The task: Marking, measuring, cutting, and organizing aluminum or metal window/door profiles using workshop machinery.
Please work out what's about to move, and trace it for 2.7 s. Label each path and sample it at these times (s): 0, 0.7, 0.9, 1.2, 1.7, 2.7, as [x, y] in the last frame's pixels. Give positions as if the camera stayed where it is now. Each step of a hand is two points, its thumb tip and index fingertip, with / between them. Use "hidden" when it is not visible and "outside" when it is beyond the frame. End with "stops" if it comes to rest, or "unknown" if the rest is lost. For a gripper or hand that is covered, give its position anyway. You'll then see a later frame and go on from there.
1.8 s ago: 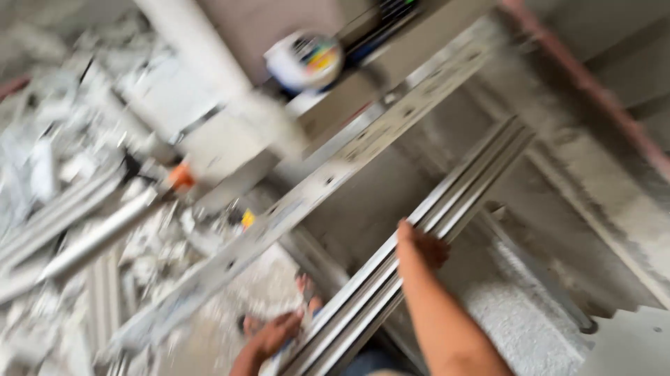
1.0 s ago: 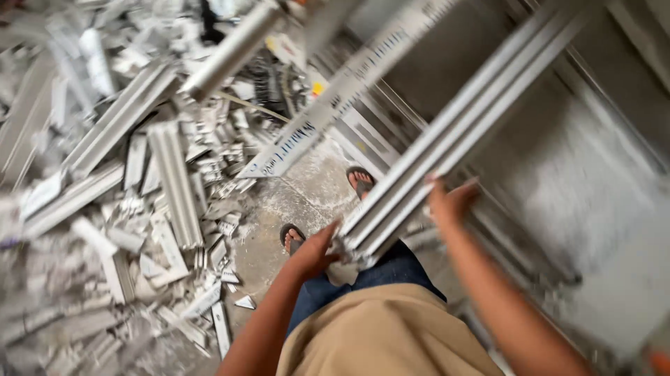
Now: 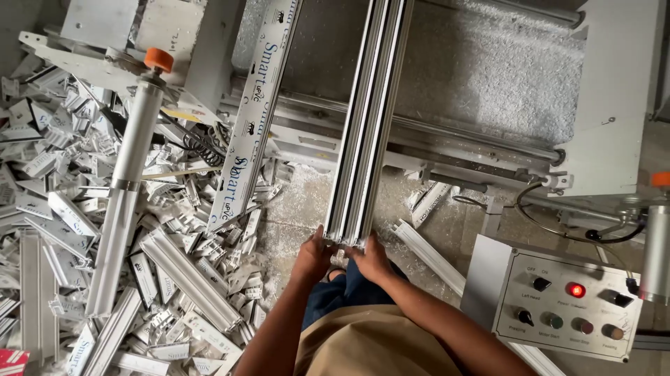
white grooved mitre-cut window profile: [372, 104] [376, 68] [378, 75] [367, 109] [367, 113] [371, 117]
left hand: [333, 247]/[323, 225] [316, 244]/[304, 229] [314, 224]/[308, 220] [342, 235]/[322, 193] [339, 248]/[322, 205] [335, 248]/[321, 222]
right hand: [347, 247]/[362, 226] [326, 182]/[390, 167] [349, 176]/[390, 170] [360, 244]/[375, 221] [349, 249]/[356, 238] [352, 251]/[360, 242]

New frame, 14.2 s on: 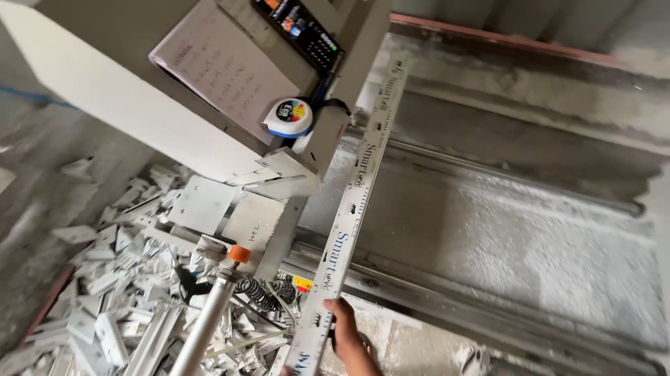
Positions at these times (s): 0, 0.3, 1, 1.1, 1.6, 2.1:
white grooved mitre-cut window profile: [351, 209] [372, 229] [381, 242] [384, 242] [393, 228] [393, 228]
right hand: [329, 302]/[320, 299] [328, 296]/[367, 308] outside/[370, 364] outside/[368, 359] outside/[377, 350] [353, 375]/[377, 347]

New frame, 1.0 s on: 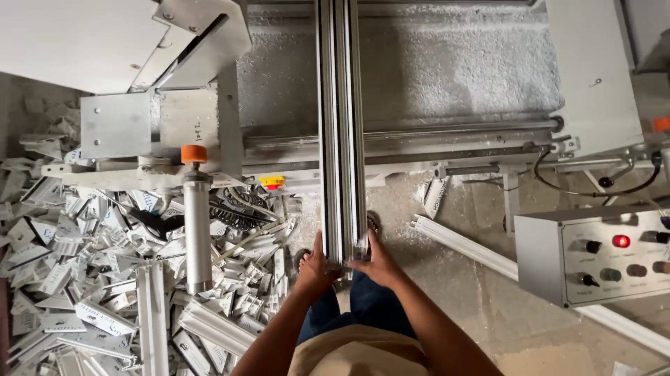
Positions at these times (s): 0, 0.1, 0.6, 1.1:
white grooved mitre-cut window profile: [340, 115] [342, 114] [346, 97] [346, 97]
left hand: [342, 274]/[314, 231] [345, 269]/[316, 229] [352, 240]/[327, 206] [351, 240]/[326, 205]
right hand: [347, 262]/[368, 222] [351, 258]/[366, 220] [361, 239]/[371, 209] [359, 237]/[370, 207]

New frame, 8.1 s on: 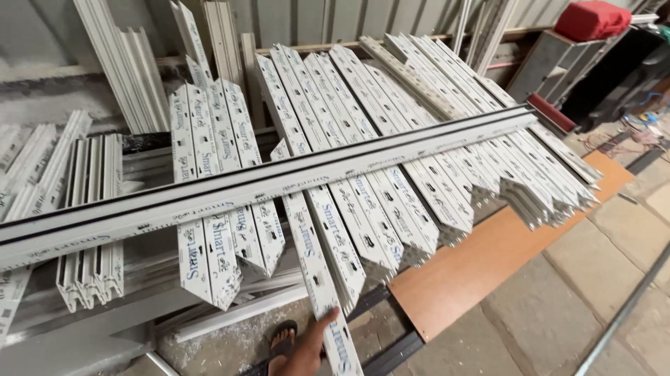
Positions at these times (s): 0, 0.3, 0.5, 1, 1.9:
white grooved mitre-cut window profile: [311, 256] [303, 233] [294, 209] [296, 206] [300, 206]
left hand: [333, 313]/[333, 312] [332, 310]/[331, 307] [328, 305]/[329, 307] [326, 279]/[332, 290] [322, 252]/[311, 245]

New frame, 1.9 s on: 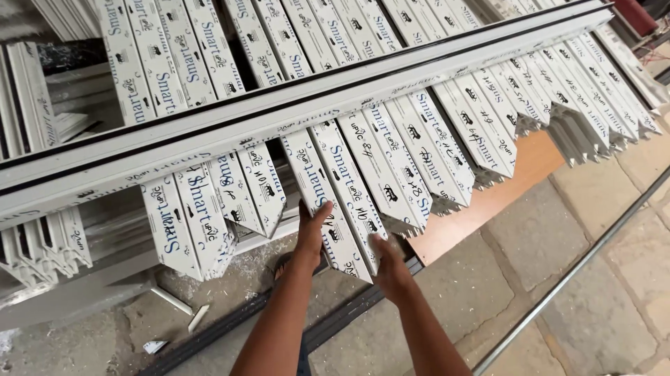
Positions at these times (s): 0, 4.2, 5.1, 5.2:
white grooved mitre-cut window profile: [297, 146] [263, 72] stops
left hand: [330, 205]/[314, 193] [325, 301]/[320, 314] [118, 251]/[145, 244] [38, 179]/[87, 174]

